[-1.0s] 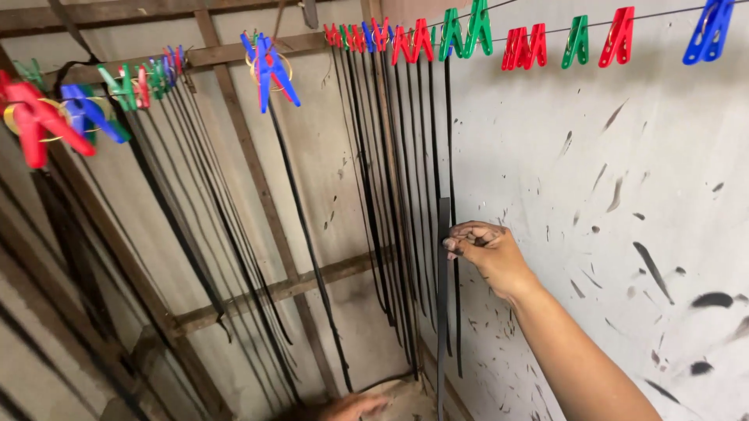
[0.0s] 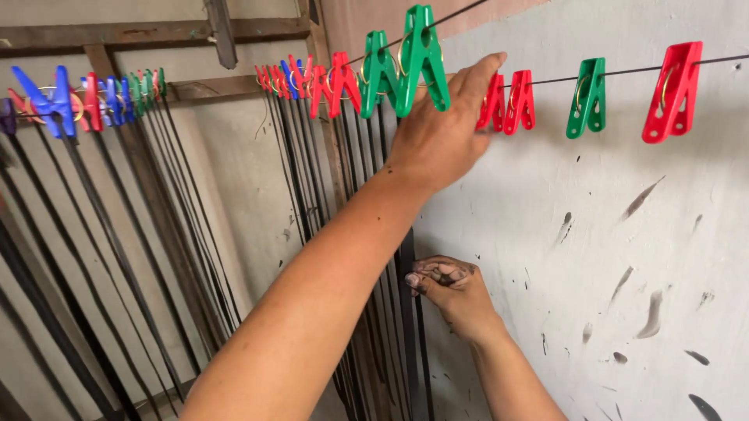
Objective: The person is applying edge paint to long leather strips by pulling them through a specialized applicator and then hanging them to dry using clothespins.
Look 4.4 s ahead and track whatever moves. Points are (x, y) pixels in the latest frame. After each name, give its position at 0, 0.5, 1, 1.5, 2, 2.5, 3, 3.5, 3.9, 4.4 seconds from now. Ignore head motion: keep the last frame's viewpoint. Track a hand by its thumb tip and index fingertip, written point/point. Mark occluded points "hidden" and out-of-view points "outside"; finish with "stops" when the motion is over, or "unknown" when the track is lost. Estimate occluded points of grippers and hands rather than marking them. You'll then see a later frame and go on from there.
long black leather strip: (411, 325) (418, 291) (423, 285) (429, 275) (442, 265) (445, 262) (445, 263) (440, 263) (442, 260) (434, 260)
red plastic clothespin: (493, 103) (449, 94) (454, 83) (446, 89) (437, 109) (439, 108) (438, 108) (438, 105) (407, 106) (407, 106)
left hand: (483, 137)/(498, 58) (366, 102)/(426, 96) (452, 98)/(449, 41) (448, 81)/(457, 58) (447, 87)/(460, 77) (451, 89)/(459, 69) (450, 89)/(461, 85) (442, 89)/(427, 61) (418, 131)/(402, 101) outside/(389, 367)
right hand: (411, 276)/(411, 275) (429, 228)/(424, 222) (429, 213)/(430, 212) (439, 203)/(434, 199) (453, 183)/(451, 182) (455, 174)/(454, 173) (456, 171)/(454, 171) (451, 170)/(455, 147) (447, 158)/(448, 134) (435, 156)/(430, 131)

